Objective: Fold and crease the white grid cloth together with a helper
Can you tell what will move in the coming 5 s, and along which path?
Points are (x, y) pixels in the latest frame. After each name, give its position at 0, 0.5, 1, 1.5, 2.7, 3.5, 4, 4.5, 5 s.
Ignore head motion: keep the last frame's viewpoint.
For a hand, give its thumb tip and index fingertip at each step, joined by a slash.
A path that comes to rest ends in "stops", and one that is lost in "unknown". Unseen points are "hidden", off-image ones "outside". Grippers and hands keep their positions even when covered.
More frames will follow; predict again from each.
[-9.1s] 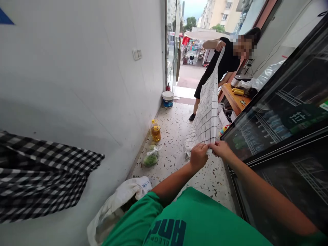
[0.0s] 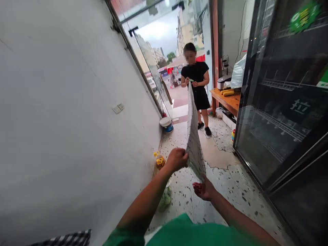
white grid-patterned cloth: (194, 137) (186, 129) (189, 122) (189, 133) (180, 148) (180, 147) (181, 148) (182, 150) (184, 149)
left hand: (187, 153)/(186, 161) (187, 144)/(188, 149) (194, 139)/(197, 145) (198, 170)/(199, 170) (194, 193)/(197, 190) (192, 194)/(195, 191) (192, 198)/(195, 196) (195, 201)/(197, 199) (196, 199)/(198, 198)
right hand: (200, 175)/(195, 181) (191, 156)/(190, 152) (196, 152)/(195, 151) (192, 157)/(203, 164) (190, 178)/(199, 183) (188, 180)/(197, 185) (189, 183)/(198, 187) (191, 186)/(200, 190) (192, 183)/(202, 189)

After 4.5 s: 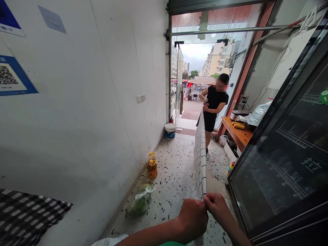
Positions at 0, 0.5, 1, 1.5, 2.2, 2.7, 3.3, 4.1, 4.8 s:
white grid-patterned cloth: (200, 161) (202, 160) (206, 160) (209, 160) (210, 160) (209, 159) (209, 160) (206, 170) (198, 171)
left hand: (204, 214)/(203, 213) (205, 212)/(204, 213) (208, 209)/(207, 211) (210, 211)/(209, 213) (212, 211)/(210, 211) (211, 209)/(210, 210) (209, 209)/(208, 211) (197, 206)/(195, 215) (183, 202)/(182, 213)
right hand: (204, 197)/(210, 204) (206, 195)/(212, 204) (209, 193)/(216, 202) (211, 193)/(218, 202) (213, 194)/(220, 203) (213, 193)/(219, 203) (210, 193)/(216, 204) (214, 190)/(212, 211) (212, 192)/(211, 214)

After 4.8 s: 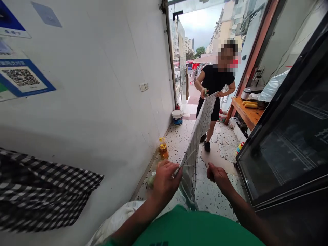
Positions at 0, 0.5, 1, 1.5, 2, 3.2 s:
white grid-patterned cloth: (196, 145) (191, 139) (197, 136) (194, 153) (196, 151) (199, 150)
left hand: (181, 167)/(181, 175) (173, 162)/(174, 165) (168, 169)/(172, 168) (160, 169)/(163, 169) (161, 165)/(162, 162) (168, 168)/(169, 165)
right hand: (209, 161)/(209, 178) (184, 171)/(175, 162) (173, 160)/(172, 166) (196, 182)/(189, 179) (201, 186)/(196, 182) (200, 186)/(196, 184)

